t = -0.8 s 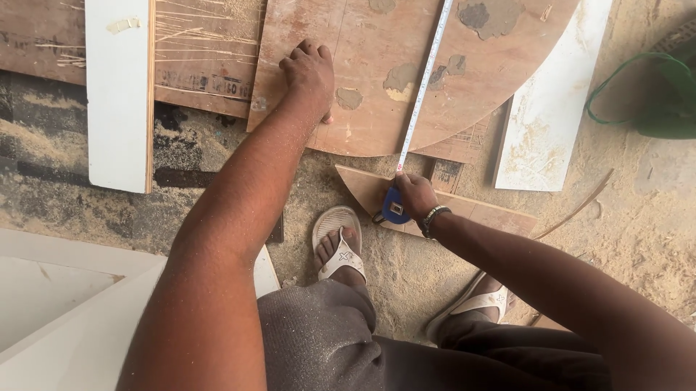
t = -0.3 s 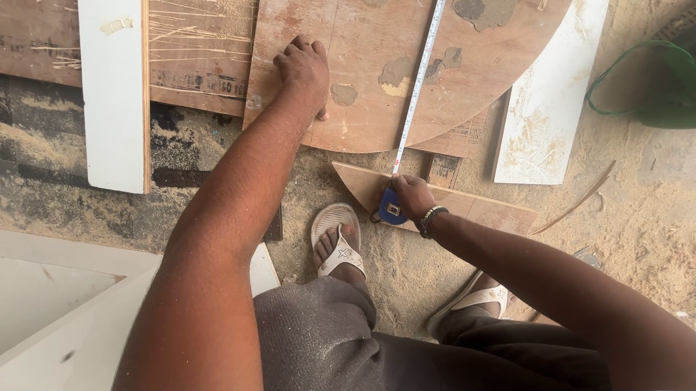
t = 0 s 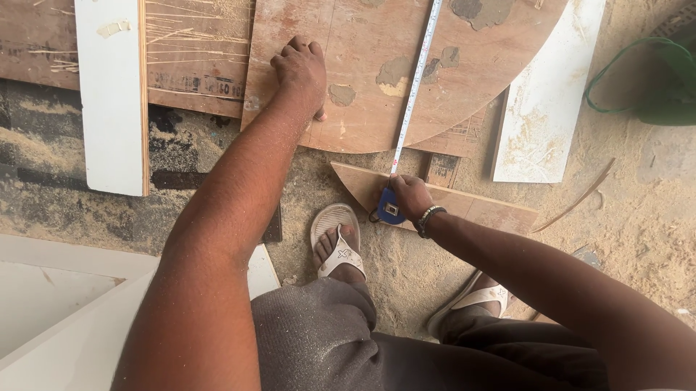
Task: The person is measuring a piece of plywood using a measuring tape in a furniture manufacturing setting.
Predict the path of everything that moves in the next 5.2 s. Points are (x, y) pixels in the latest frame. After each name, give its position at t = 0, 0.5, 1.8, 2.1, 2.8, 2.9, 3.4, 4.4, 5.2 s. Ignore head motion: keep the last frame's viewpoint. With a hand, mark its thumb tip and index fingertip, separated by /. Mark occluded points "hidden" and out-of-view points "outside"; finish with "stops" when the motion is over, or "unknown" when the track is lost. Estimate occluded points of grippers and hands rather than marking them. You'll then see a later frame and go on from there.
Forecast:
blue tape measure: (390, 207) (389, 208) (390, 207) (390, 208) (390, 208) (390, 208) (390, 210) (583, 198) (577, 185)
right hand: (394, 173)/(385, 190) (393, 175)/(383, 191) (394, 174)/(384, 191) (394, 174)/(386, 192) (394, 174)/(386, 191) (393, 175)/(386, 192) (394, 176)/(384, 193) (581, 166)/(573, 176) (566, 177)/(569, 187)

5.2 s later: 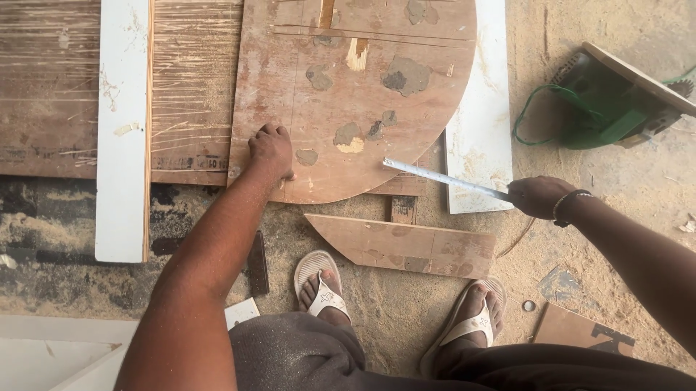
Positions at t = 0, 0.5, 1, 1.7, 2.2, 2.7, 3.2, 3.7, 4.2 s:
blue tape measure: (520, 199) (517, 209) (514, 219) (365, 169) (326, 226) hidden hidden hidden hidden
left hand: (294, 179)/(273, 130) (294, 182)/(274, 137) (363, 179)/(345, 133) (385, 184)/(376, 144) unknown
right hand: (508, 194)/(516, 202) (496, 213)/(516, 210) (492, 221)/(505, 224) (465, 149)/(476, 76) unknown

